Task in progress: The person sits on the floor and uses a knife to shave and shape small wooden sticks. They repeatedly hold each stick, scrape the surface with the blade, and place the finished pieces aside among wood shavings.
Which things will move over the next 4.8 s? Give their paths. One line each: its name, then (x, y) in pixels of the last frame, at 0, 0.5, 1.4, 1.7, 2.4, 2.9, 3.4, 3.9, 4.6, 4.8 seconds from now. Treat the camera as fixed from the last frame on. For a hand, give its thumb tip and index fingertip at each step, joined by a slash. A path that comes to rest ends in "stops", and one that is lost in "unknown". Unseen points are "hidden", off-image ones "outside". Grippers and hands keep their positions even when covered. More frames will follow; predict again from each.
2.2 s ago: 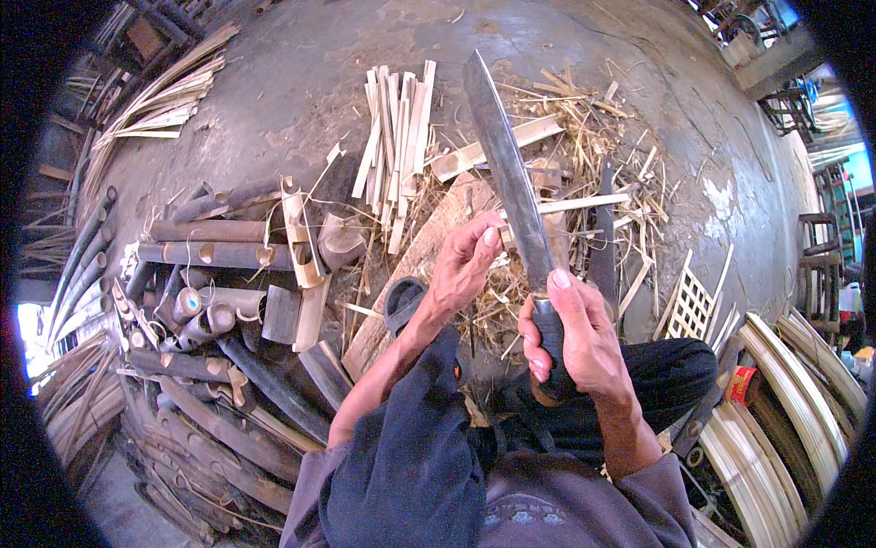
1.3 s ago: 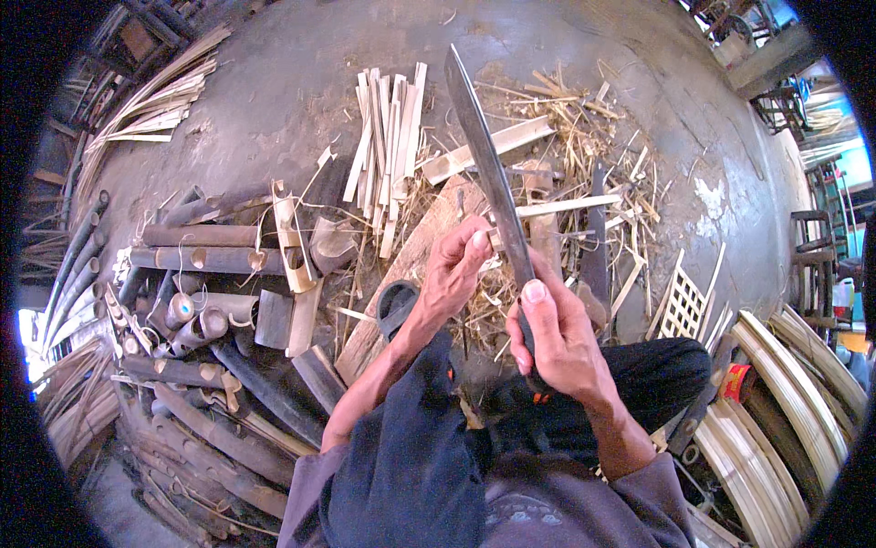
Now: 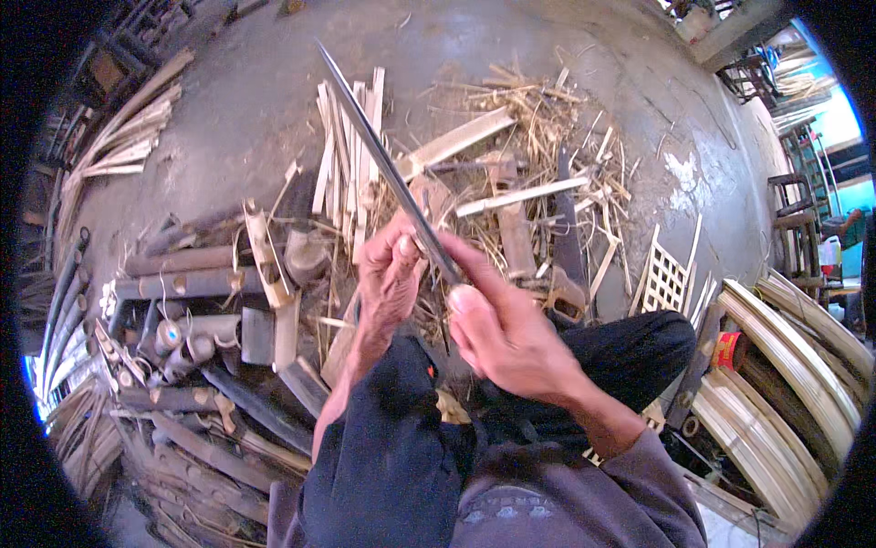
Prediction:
large knife with black handle: (408, 205) (401, 189) (458, 191) (456, 220) (479, 215) (471, 225) (509, 216) (423, 249) (407, 271) (414, 272)
pair of split bamboo strips: (418, 244) (397, 232) (479, 187) (481, 189) (497, 197) (502, 212) (455, 189) (461, 194) (412, 190) (418, 187)
left hand: (406, 237)/(435, 239) (354, 229)/(372, 250) (470, 169)/(437, 202) (490, 175)/(442, 183) (519, 192)/(494, 185) (514, 196)/(491, 198) (471, 193)/(455, 198) (484, 184)/(465, 154) (447, 136)/(426, 150) (453, 130)/(432, 142)
right hand: (455, 295)/(438, 247) (432, 251)/(431, 217) (475, 250)/(479, 201) (451, 259)/(439, 228) (478, 243)/(478, 206) (470, 250)/(462, 233) (493, 246)/(490, 243) (429, 280)/(433, 283) (414, 299)/(423, 308) (421, 293)/(430, 294)

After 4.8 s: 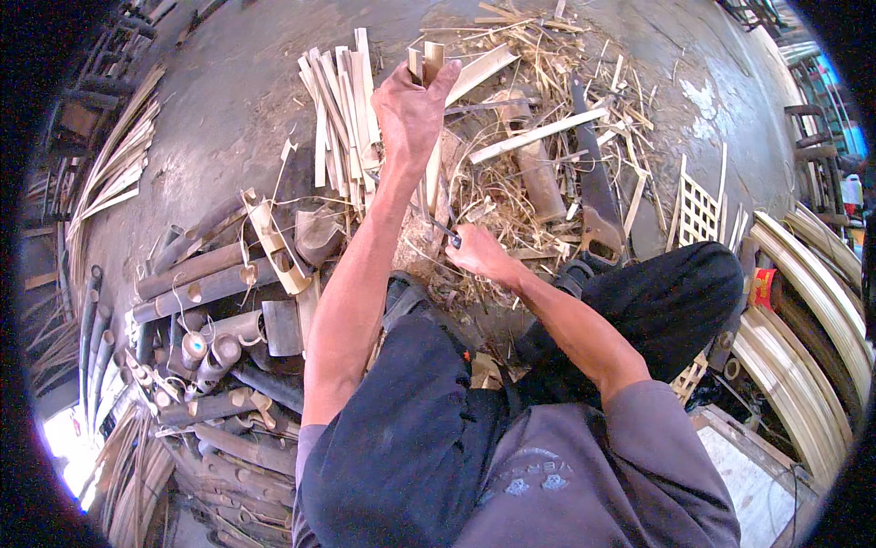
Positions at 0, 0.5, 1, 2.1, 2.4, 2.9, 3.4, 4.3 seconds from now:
large knife with black handle: (438, 227) (435, 232) (428, 227) (430, 248) (447, 259) stops
pair of split bamboo strips: (430, 137) (419, 151) (397, 151) (338, 214) (357, 224) (347, 239) (354, 245) (752, 210)
left hand: (459, 68)/(437, 85) (439, 66)/(417, 86) (399, 68)/(386, 90) (234, 189)/(250, 196) (256, 192)/(277, 199) (275, 194)/(283, 192) (272, 188)/(284, 186) (470, 182)/(476, 176)
right hand: (449, 249)/(458, 249) (448, 250)/(460, 249) (456, 246)/(464, 240) (438, 248)/(436, 223) (450, 263)/(443, 241) (443, 282)/(445, 301) (432, 290)/(443, 298) (716, 240)/(707, 243)

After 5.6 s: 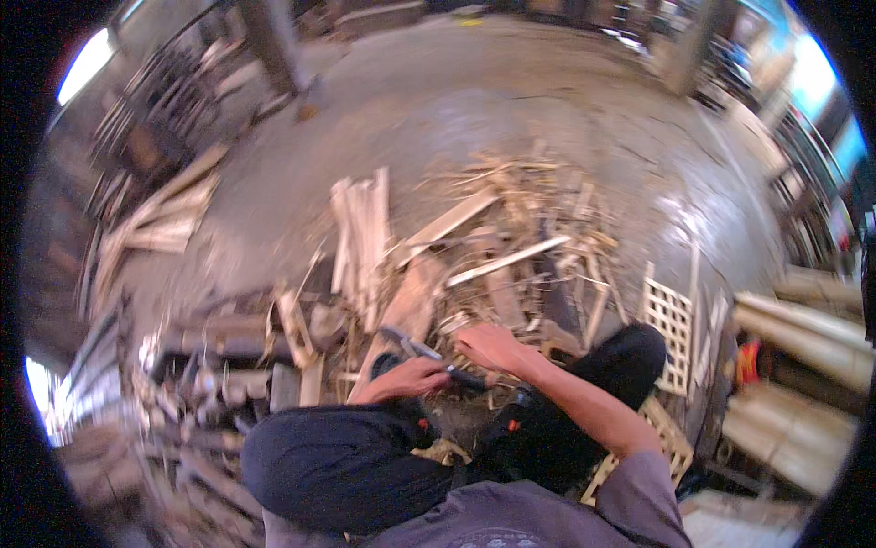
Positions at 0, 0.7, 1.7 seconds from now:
large knife with black handle: (433, 359) (451, 377) (454, 317)
bamboo strip with dark back: (508, 259) (508, 259) (327, 292)
left hand: (449, 378)/(446, 380) (468, 303)/(468, 294) (330, 287)/(333, 282)
right hand: (460, 347)/(466, 341) (468, 399)/(476, 382) (464, 357)/(475, 327)

